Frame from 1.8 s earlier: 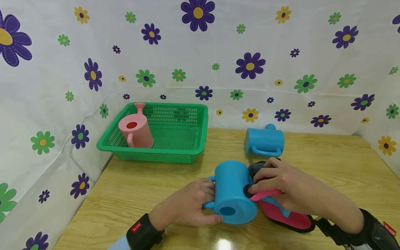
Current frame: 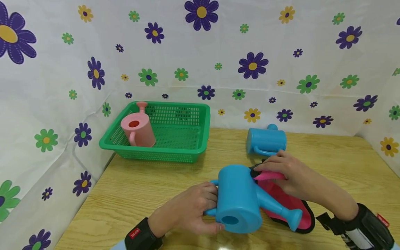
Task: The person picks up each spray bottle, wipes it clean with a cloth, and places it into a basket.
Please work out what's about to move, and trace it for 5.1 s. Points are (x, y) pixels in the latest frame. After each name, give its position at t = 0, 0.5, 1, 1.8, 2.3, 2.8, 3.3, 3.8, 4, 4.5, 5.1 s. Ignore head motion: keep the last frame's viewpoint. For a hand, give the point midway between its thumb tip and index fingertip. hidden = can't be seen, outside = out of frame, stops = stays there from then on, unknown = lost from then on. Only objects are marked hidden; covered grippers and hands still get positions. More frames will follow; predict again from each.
blue plastic watering can: (239, 199) (238, 198) (232, 194) (226, 191) (231, 195) (237, 201) (236, 202) (229, 193) (226, 187) (173, 132) (162, 121)
pink and black cloth: (283, 197) (286, 202) (290, 206) (295, 210) (293, 210) (290, 209) (291, 208) (294, 208) (297, 208) stops
left hand: (209, 214) (208, 213) (204, 209) (202, 207) (204, 210) (207, 216) (206, 217) (201, 210) (199, 204) (170, 157) (153, 127)
right hand: (253, 174) (257, 186) (263, 196) (270, 202) (269, 205) (260, 204) (261, 199) (270, 199) (274, 190) (280, 195) (279, 195)

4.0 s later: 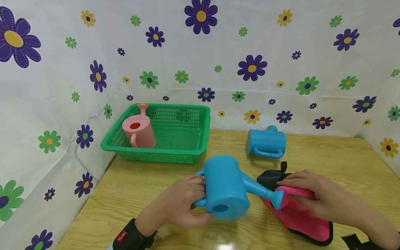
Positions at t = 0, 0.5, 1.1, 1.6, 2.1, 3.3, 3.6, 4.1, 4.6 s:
blue plastic watering can: (226, 187) (173, 133) (162, 123) (166, 127) (169, 130) (168, 131) stops
left hand: (199, 205) (170, 158) (154, 129) (160, 123) (164, 132) (164, 129) (196, 136) (248, 165) (251, 169)
right hand: (274, 190) (280, 196) stops

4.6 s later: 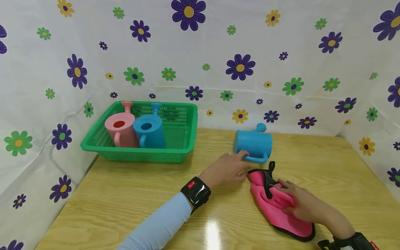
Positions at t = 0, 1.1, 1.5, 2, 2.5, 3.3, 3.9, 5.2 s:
blue plastic watering can: (253, 144) (196, 182) (187, 188) (196, 188) (216, 177) (229, 180) (229, 172) (220, 171)
pink and black cloth: (281, 205) (281, 205) (281, 205) (279, 205) (283, 207) (276, 196) (279, 197) (274, 200)
left hand: (238, 169) (182, 197) (169, 200) (173, 195) (184, 163) (203, 166) (199, 163) (186, 160)
right hand: (265, 197) (264, 196) (264, 197) (271, 184) (252, 173) (223, 168) (216, 183) (210, 195)

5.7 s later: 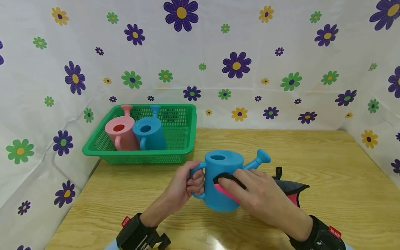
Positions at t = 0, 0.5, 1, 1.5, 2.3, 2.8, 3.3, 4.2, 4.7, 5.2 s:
blue plastic watering can: (223, 181) (224, 187) (223, 186) (222, 185) (214, 174) (208, 170) (209, 173) (219, 188) (219, 188) (209, 176)
pink and black cloth: (275, 191) (272, 193) (269, 194) (269, 196) (271, 195) (270, 195) (269, 195) (259, 199) (260, 203) (259, 207)
left hand: (190, 167) (192, 170) (190, 171) (189, 171) (180, 164) (172, 161) (173, 164) (184, 173) (183, 173) (172, 165)
right hand: (215, 183) (221, 174) (221, 173) (220, 178) (215, 199) (215, 203) (216, 202) (221, 176) (221, 181) (219, 191)

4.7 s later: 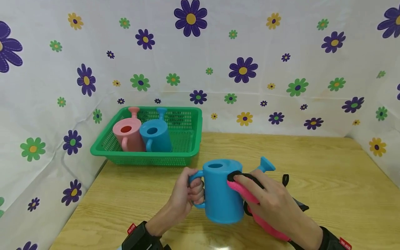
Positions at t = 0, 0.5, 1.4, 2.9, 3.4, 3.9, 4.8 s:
blue plastic watering can: (224, 192) (214, 179) (203, 165) (218, 186) (217, 184) (209, 176) (211, 177)
pink and black cloth: (266, 208) (265, 211) (265, 211) (263, 209) (262, 210) (260, 215) (262, 215)
left hand: (188, 175) (178, 167) (167, 159) (183, 175) (181, 174) (172, 169) (174, 171)
right hand: (227, 184) (225, 194) (227, 197) (234, 173) (231, 177) (226, 188) (228, 186)

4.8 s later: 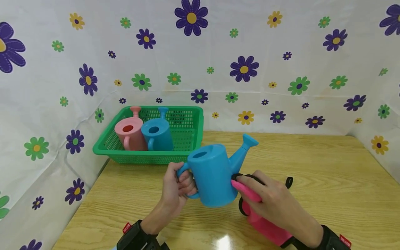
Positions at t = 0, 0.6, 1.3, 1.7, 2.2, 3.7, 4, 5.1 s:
blue plastic watering can: (212, 176) (219, 184) (218, 187) (217, 185) (218, 186) (213, 178) (211, 173) (212, 167)
pink and black cloth: (263, 213) (267, 206) (276, 196) (279, 193) (278, 192) (277, 198) (274, 199) (270, 201)
left hand: (176, 169) (183, 176) (183, 176) (181, 175) (182, 176) (177, 173) (177, 174) (181, 176)
right hand: (230, 185) (234, 171) (251, 162) (256, 157) (254, 158) (233, 186) (235, 177) (220, 194)

